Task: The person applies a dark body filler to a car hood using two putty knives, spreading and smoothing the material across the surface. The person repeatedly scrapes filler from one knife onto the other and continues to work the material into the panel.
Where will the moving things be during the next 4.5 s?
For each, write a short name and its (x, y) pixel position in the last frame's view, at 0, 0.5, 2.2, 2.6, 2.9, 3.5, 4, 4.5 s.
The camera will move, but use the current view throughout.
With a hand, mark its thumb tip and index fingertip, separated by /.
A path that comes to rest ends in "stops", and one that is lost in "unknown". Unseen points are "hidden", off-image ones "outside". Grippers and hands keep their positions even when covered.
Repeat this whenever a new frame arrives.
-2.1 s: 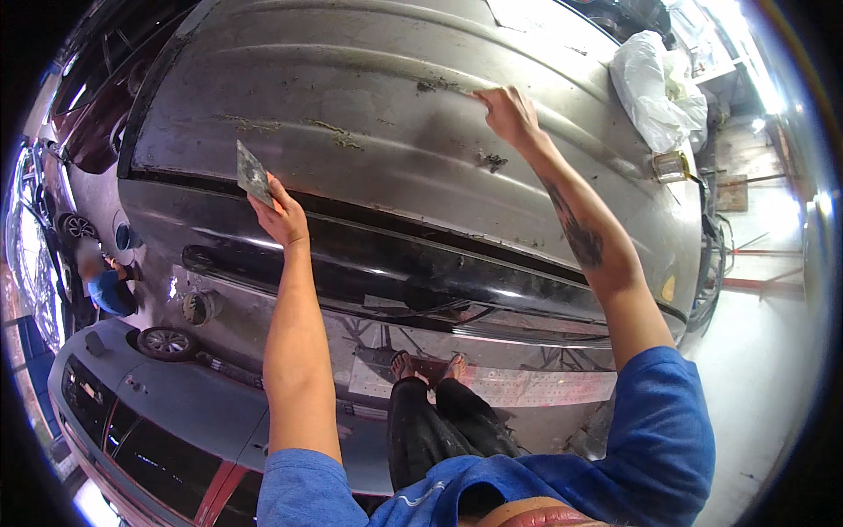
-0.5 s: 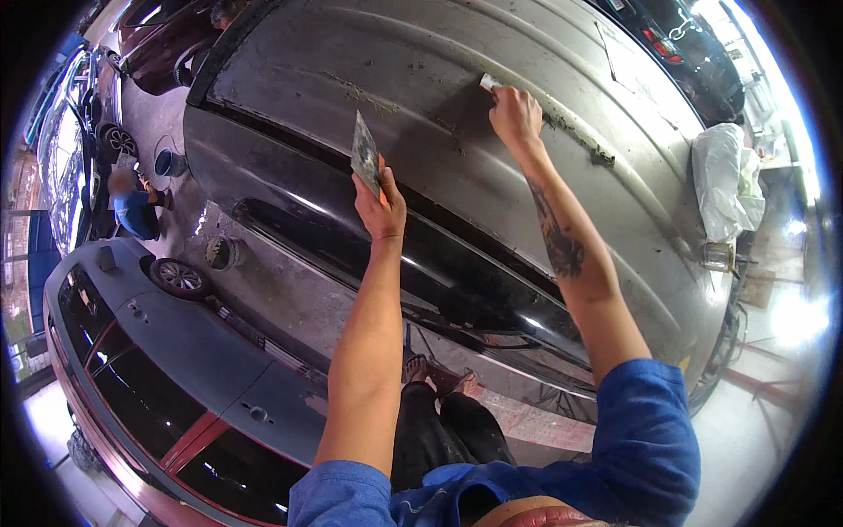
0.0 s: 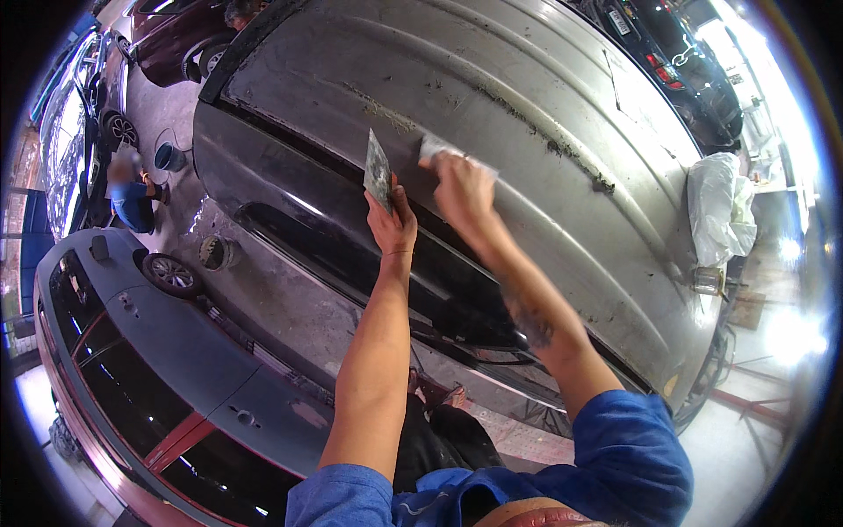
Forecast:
steel putty knife with orange grip: (378, 173) (374, 176) (374, 184) (372, 176) (369, 176) (364, 180) (360, 177) (358, 174)
steel putty knife with orange grip: (452, 155) (443, 115) (355, 114) (389, 96) (394, 75) (448, 106) (483, 103) (492, 152)
left hand: (397, 183)/(386, 178) (395, 185)/(382, 180) (392, 188)/(374, 183) (392, 185)/(374, 180) (391, 184)/(373, 178) (386, 184)/(373, 183) (383, 183)/(366, 179) (379, 182)/(365, 177)
right hand: (456, 148)/(449, 142) (431, 120)/(420, 114) (363, 104)/(357, 98) (386, 89)/(388, 89) (385, 78)/(386, 77) (427, 104)/(424, 101) (471, 124)/(465, 119) (493, 162)/(485, 149)

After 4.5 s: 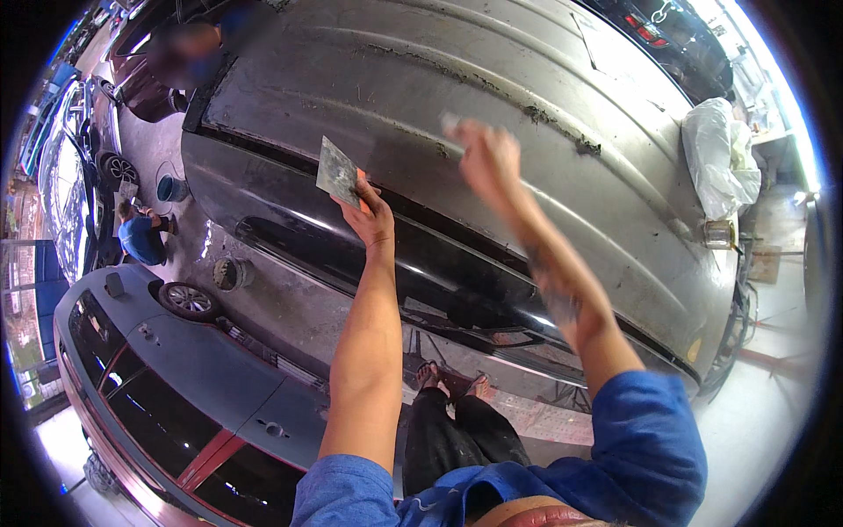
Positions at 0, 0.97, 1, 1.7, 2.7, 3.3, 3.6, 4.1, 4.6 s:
steel putty knife with orange grip: (466, 130) (400, 140) (401, 129) (342, 104) (305, 90) (394, 38) (395, 21) (430, 75) (396, 38)
right hand: (469, 141)/(459, 129) (401, 161)/(379, 152) (401, 145)/(379, 136) (349, 107)/(336, 104) (310, 84)/(304, 85) (387, 44)/(390, 43) (394, 17)/(388, 15) (436, 71)/(427, 70) (398, 40)/(391, 39)

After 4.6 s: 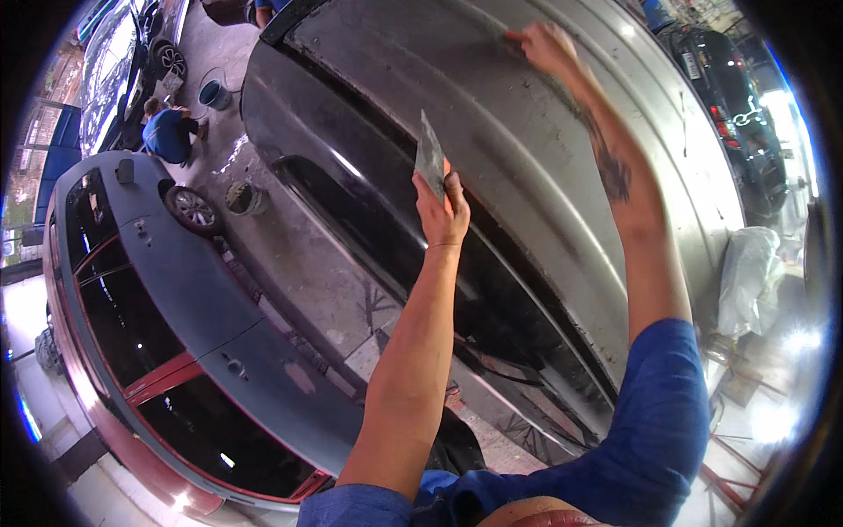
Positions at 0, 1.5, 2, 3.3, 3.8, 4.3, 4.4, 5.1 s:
steel putty knife with orange grip: (431, 157) (433, 152) (431, 153) (425, 145) (430, 140) (429, 140) (429, 142) (410, 160)
steel putty knife with orange grip: (524, 41) (573, 168) (562, 55) (568, 135) (659, 169) (610, 201) (636, 189) (628, 111)
right hand: (526, 45)/(518, 39) (576, 164)/(564, 157) (559, 44)/(565, 40) (582, 145)/(574, 134) (659, 168)/(661, 161) (627, 205)/(618, 193) (643, 194)/(640, 189) (631, 104)/(628, 98)

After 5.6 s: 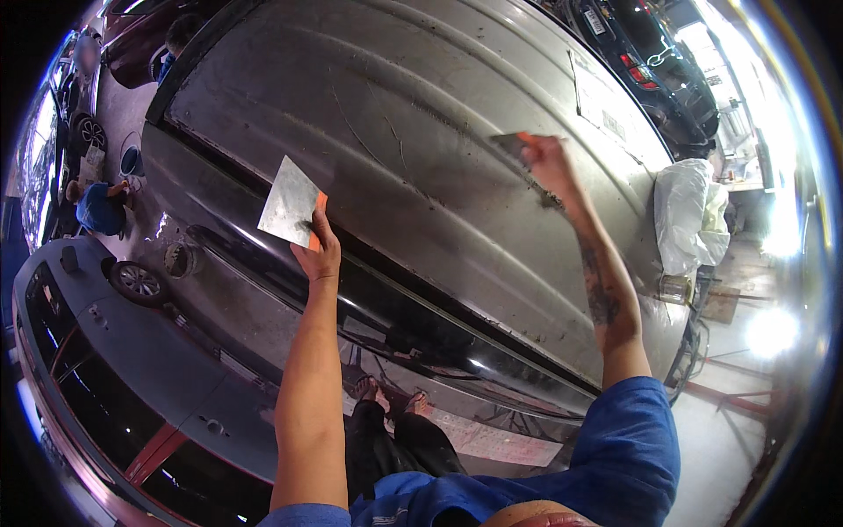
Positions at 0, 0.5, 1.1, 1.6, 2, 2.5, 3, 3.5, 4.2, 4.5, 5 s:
steel putty knife with orange grip: (292, 204) (288, 197) (296, 187) (307, 187) (300, 188) (302, 187) (307, 191) (313, 188) (306, 186) (303, 186) (293, 183)
steel putty knife with orange grip: (516, 146) (522, 139) (470, 87) (475, 131) (431, 74) (454, 111) (354, 54) (387, 70) (407, 158) (468, 184) (548, 170)
left hand: (317, 209)/(311, 206) (315, 202)/(310, 200) (330, 195)/(320, 191) (330, 196)/(317, 195) (328, 195)/(315, 190) (326, 195)/(315, 191) (332, 199)/(319, 198) (336, 200)/(324, 198) (329, 196)/(319, 193) (326, 193)/(313, 187) (307, 191)/(318, 191)
right hand: (528, 145)/(522, 137) (531, 143)/(532, 140) (478, 83)/(478, 81) (485, 130)/(477, 119) (443, 76)/(444, 69) (456, 116)/(456, 110) (362, 46)/(369, 41) (393, 74)/(396, 69) (417, 157)/(405, 154) (477, 180)/(468, 176) (555, 168)/(556, 167)

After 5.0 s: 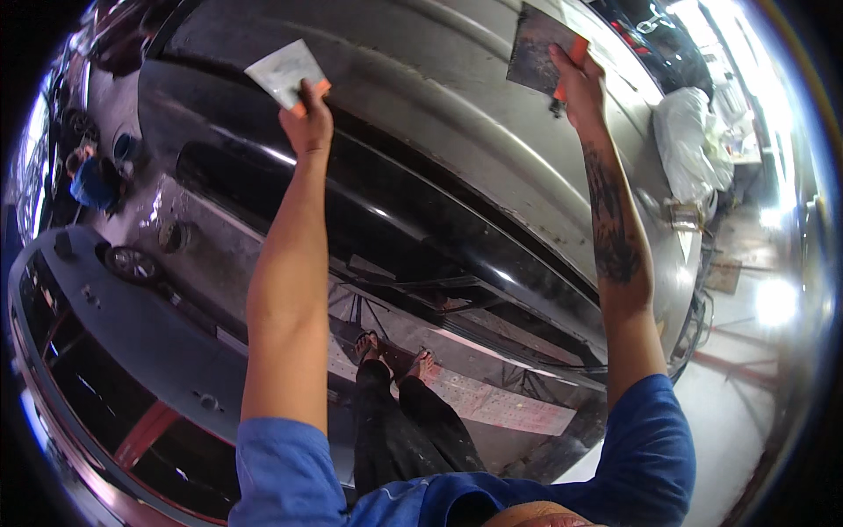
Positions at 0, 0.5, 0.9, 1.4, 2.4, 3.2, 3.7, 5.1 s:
steel putty knife with orange grip: (288, 75) (540, 215) (535, 258) (464, 293) (452, 368) (525, 322) (557, 287) (457, 335)
steel putty knife with orange grip: (544, 54) (635, 309) (623, 296) (584, 90) (623, 189) (559, 238) (626, 275) (578, 234)
left hand: (303, 78)/(314, 86) (522, 221)/(529, 193) (513, 268)/(519, 240) (441, 304)/(440, 266) (441, 377)/(438, 349) (519, 330)/(514, 309) (553, 289)/(548, 275) (442, 344)/(436, 314)
right hand: (551, 49)/(551, 53) (638, 367)/(630, 323) (623, 339)/(619, 298) (591, 101)/(586, 91) (630, 199)/(625, 187) (569, 250)/(563, 237) (630, 289)/(631, 270) (587, 224)/(594, 218)

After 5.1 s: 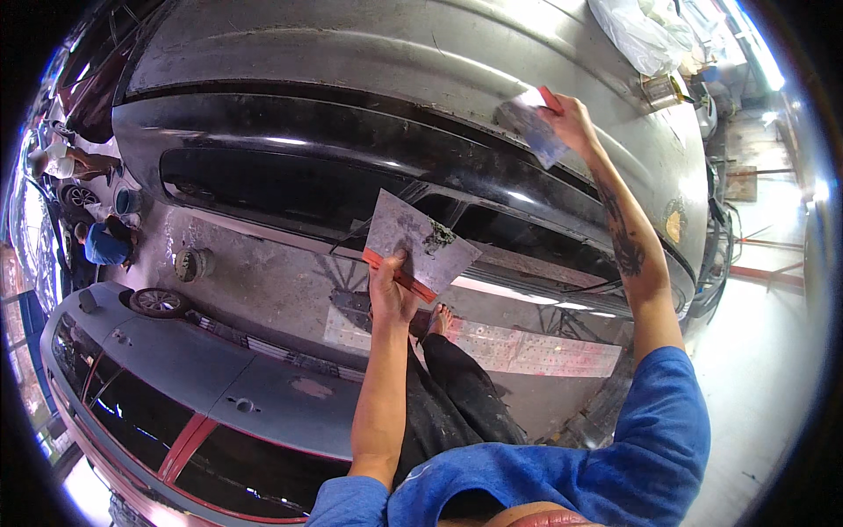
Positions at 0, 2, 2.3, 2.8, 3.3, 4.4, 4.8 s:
steel putty knife with orange grip: (416, 245) (465, 230) (395, 295) (315, 334) (318, 342) (300, 338) (303, 342)
steel putty knife with orange grip: (535, 125) (568, 121) (424, 2) (323, 26) outside (289, 24) (338, 33)
left hand: (399, 256)/(391, 229) (440, 239)/(437, 207) (383, 309)/(370, 276) (310, 346)/(300, 322) (306, 355)/(297, 338) (290, 352)/(282, 334) (293, 352)/(285, 335)
right hand: (539, 110)/(547, 104) (579, 145)/(579, 127) (433, 9)/(439, 7) (329, 24)/(334, 19) outside (284, 18)/(292, 13) (339, 28)/(345, 26)

